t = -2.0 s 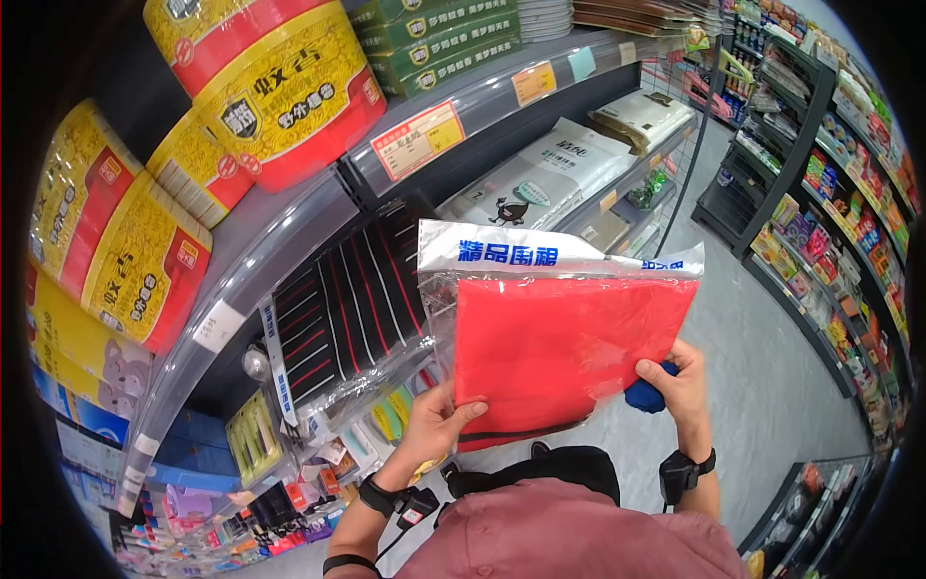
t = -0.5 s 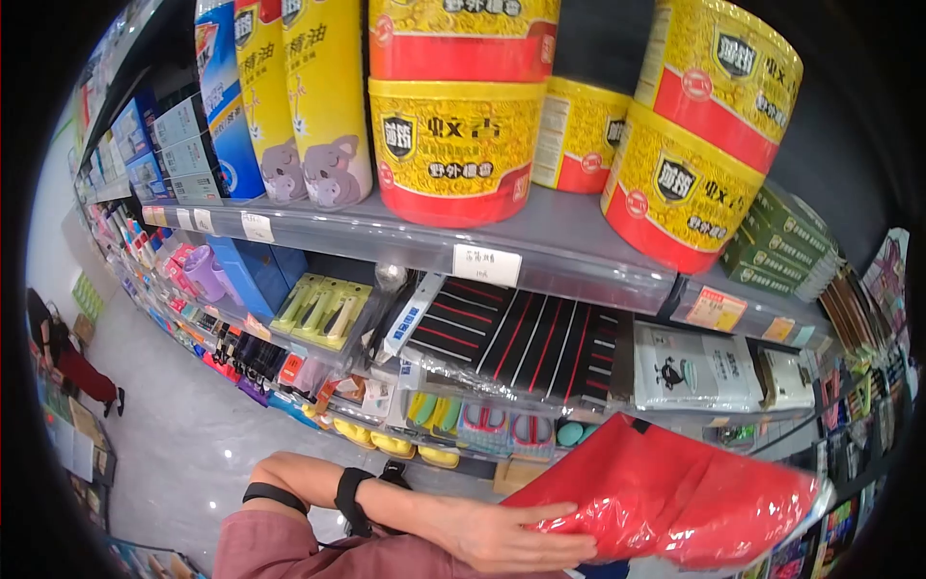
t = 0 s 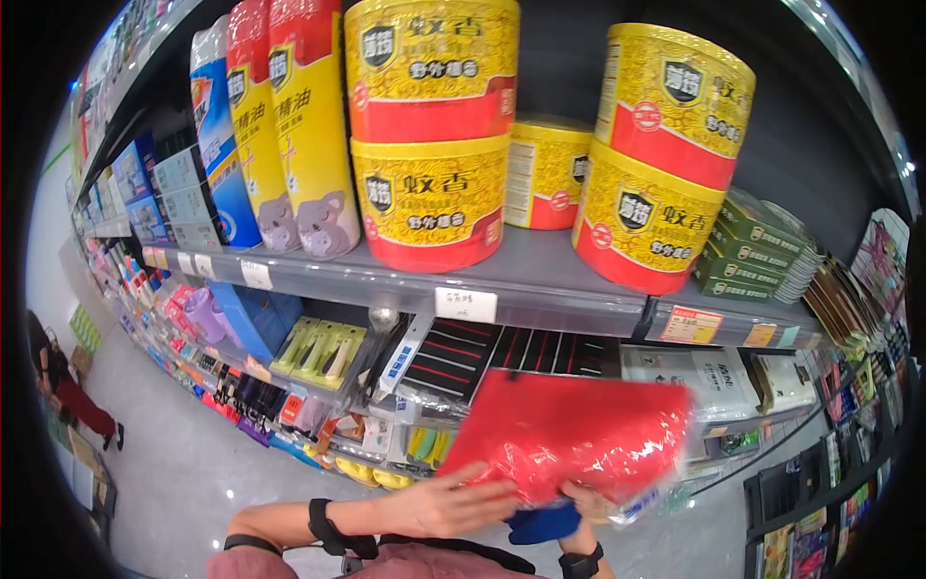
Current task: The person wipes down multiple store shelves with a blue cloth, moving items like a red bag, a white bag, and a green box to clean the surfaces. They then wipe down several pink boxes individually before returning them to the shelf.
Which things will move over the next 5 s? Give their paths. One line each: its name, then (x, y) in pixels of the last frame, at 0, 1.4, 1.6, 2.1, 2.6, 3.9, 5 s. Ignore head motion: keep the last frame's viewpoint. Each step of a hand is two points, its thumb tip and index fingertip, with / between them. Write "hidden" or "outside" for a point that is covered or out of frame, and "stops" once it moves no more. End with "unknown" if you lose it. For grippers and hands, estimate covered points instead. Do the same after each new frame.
red apron in plastic bag: (572, 441) (518, 347) (518, 357) (523, 376) stops
blue cloth: (544, 523) (582, 541) (579, 546) (575, 528) (542, 531) (791, 325) (780, 310)
left hand: (466, 523)/(506, 509) (558, 404)/(580, 367) (564, 413)/(588, 380) (565, 517)/(593, 482) (535, 521)/(538, 513) (691, 322)/(699, 287) (560, 313)/(524, 250)
right hand: (565, 480)/(547, 467) (603, 530)/(592, 521) (600, 533)/(589, 525) (590, 528)/(579, 511) (561, 538)/(557, 522) (785, 344)/(792, 324) (772, 322)/(770, 301)

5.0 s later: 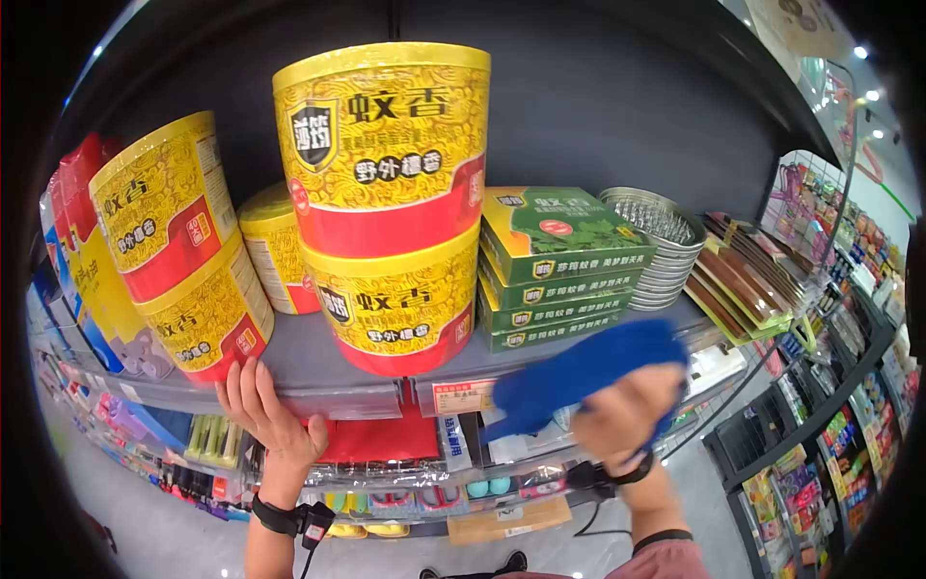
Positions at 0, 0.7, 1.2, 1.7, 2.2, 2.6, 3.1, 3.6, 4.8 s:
blue cloth: (586, 373) (526, 191) (531, 181) (544, 196) (544, 234) (577, 248) (683, 164) (641, 216) (744, 67)
green mosquito coil box: (561, 232) (565, 225) (562, 227) (559, 222) (545, 259) (548, 231) stops
right hand: (579, 387)/(559, 370) (487, 238)/(511, 173) (539, 189)/(530, 171) (542, 230)/(533, 180) (564, 284)/(522, 218) (584, 256)/(561, 214) (689, 180)/(676, 145) (655, 224)/(639, 205) unknown

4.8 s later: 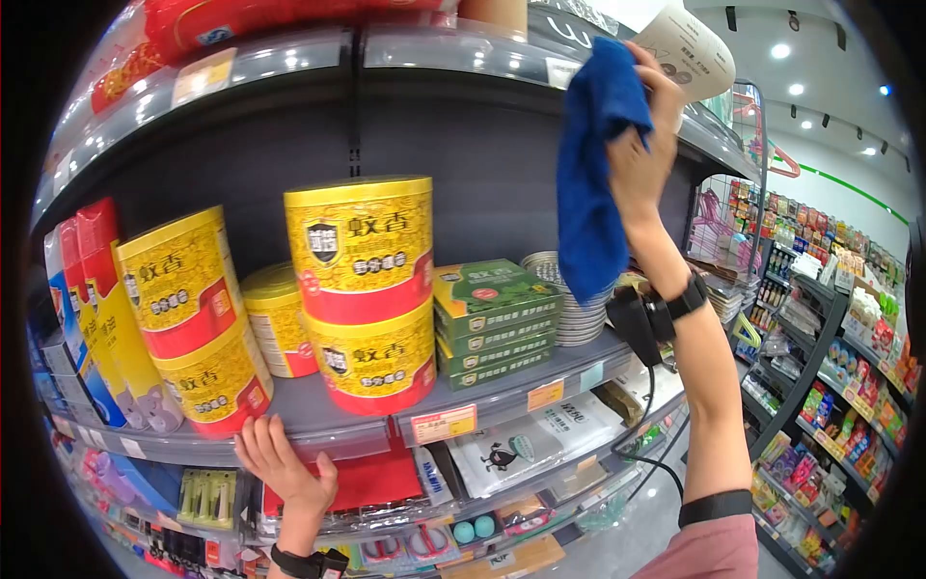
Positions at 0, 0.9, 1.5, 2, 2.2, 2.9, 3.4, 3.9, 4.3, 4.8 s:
blue cloth: (596, 159) (694, 139) (739, 159) (756, 173) (759, 176) (741, 372) (536, 529) hidden hidden hidden
left hand: (316, 451)/(271, 418) (310, 459)/(272, 421) (348, 438)/(297, 417) (325, 429)/(273, 410) (322, 424)/(270, 405) (327, 439)/(284, 412) (613, 570)/(629, 555) (686, 565)/(688, 555) (705, 562)/(700, 553) (706, 565)/(704, 558)
right hand: (622, 114)/(627, 74) (699, 133)/(707, 104) (735, 182)/(743, 153) (753, 192)/(762, 171) (755, 188)/(763, 170) (743, 345)/(729, 337) (533, 517)/(528, 517) (533, 534)/(533, 531) unknown

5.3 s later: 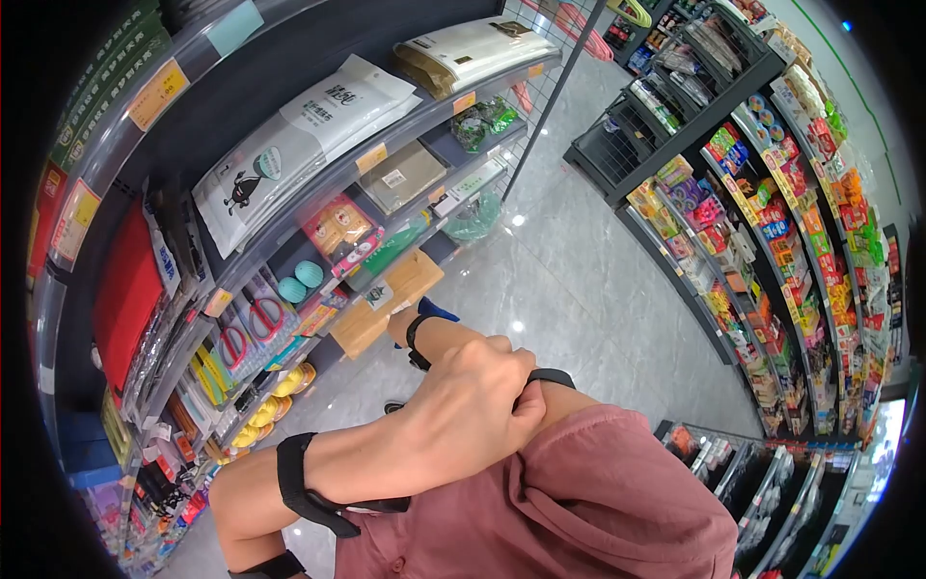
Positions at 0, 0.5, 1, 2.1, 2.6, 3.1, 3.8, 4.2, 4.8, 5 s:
blue cloth: hidden hidden hidden hidden (455, 303) (471, 285) (437, 274) (377, 246) (382, 226) (353, 190)
left hand: (532, 389)/(514, 387) (538, 393)/(532, 376) (557, 384)/(549, 371) (554, 365)/(550, 354) (585, 315)/(571, 301) (607, 263)/(594, 252) (373, 254)/(383, 263) (352, 236)/(365, 234) (351, 215)/(360, 210) (319, 192)/(343, 172)

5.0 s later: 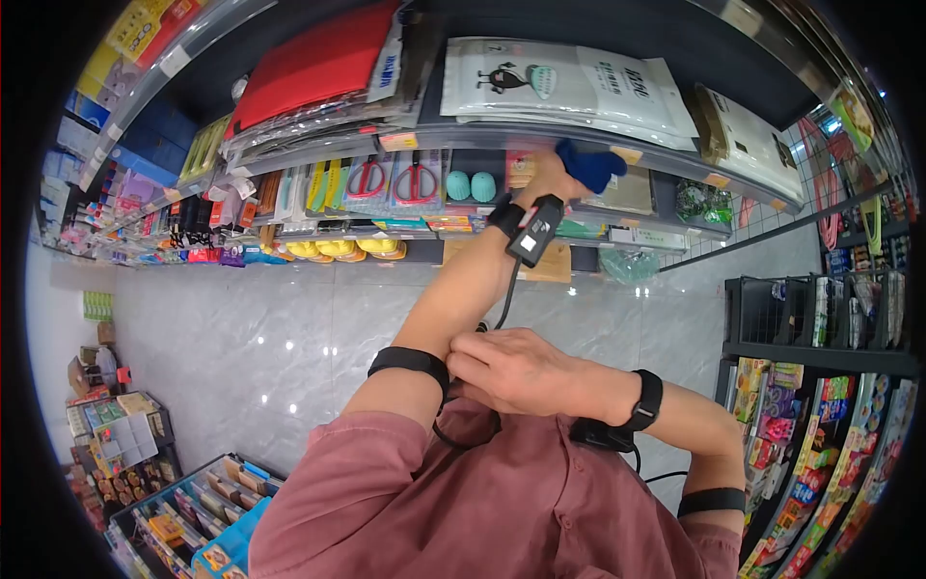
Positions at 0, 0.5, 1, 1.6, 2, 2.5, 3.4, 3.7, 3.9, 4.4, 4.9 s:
blue cloth: (590, 165) (673, 229) (717, 318) (792, 291) (792, 274) (805, 257) (747, 140) (760, 141) (767, 142) (781, 143) (755, 159)
white and gold plastic packs: (748, 145) (748, 145) (748, 145) (748, 145) (751, 151) (775, 153) (654, 269) (664, 300) (662, 296) (675, 276) (690, 259)
left hand: (562, 140)/(595, 144) (660, 205)/(675, 209) (716, 293)/(719, 302) (766, 197)/(759, 168) (726, 128)/(704, 123) (772, 140)/(763, 138) (611, 416)/(573, 383) (628, 427)/(588, 391) (621, 413)/(584, 372) (628, 359)/(590, 311) (643, 305)/(611, 263)
right hand: (472, 392)/(459, 370) (681, 419)/(684, 412) (738, 424)/(743, 411) (813, 291)/(807, 284) (811, 266)/(804, 257) (821, 247)/(805, 239) (758, 165)/(744, 141) (696, 116)/(678, 95) (703, 110)/(691, 93) (770, 151)/(776, 142) (755, 174)/(743, 172)

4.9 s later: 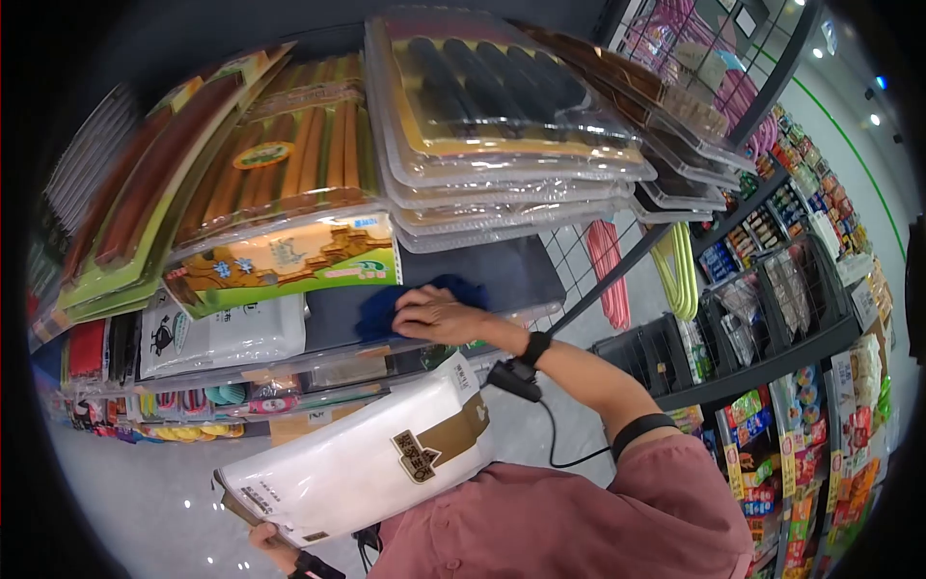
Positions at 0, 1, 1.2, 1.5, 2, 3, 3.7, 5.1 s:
blue cloth: (412, 307) (373, 339) (505, 309) (528, 347) (566, 410) (450, 427) (463, 417) (338, 328)
white and gold plastic packs: (354, 456) (342, 491) (374, 453) (455, 347) (466, 269) (440, 274) stops
white plastic packs with black cartoon: (221, 333) (221, 333) (221, 333) (221, 333) (221, 333) (221, 333) (216, 317) (173, 438)
left hand: (268, 525)/(256, 485) (257, 574)/(239, 535) (263, 526)/(250, 486) (304, 408)/(302, 383) (373, 271)/(364, 268) (215, 360)/(196, 352) (186, 350)/(172, 348) (165, 488)/(160, 460)
right hand: (405, 334)/(401, 331) (372, 370)/(346, 369) (495, 347)/(482, 345) (550, 358)/(543, 342) (572, 404)/(574, 382) (483, 401)/(460, 398) (469, 397)/(449, 402) (329, 346)/(330, 322)

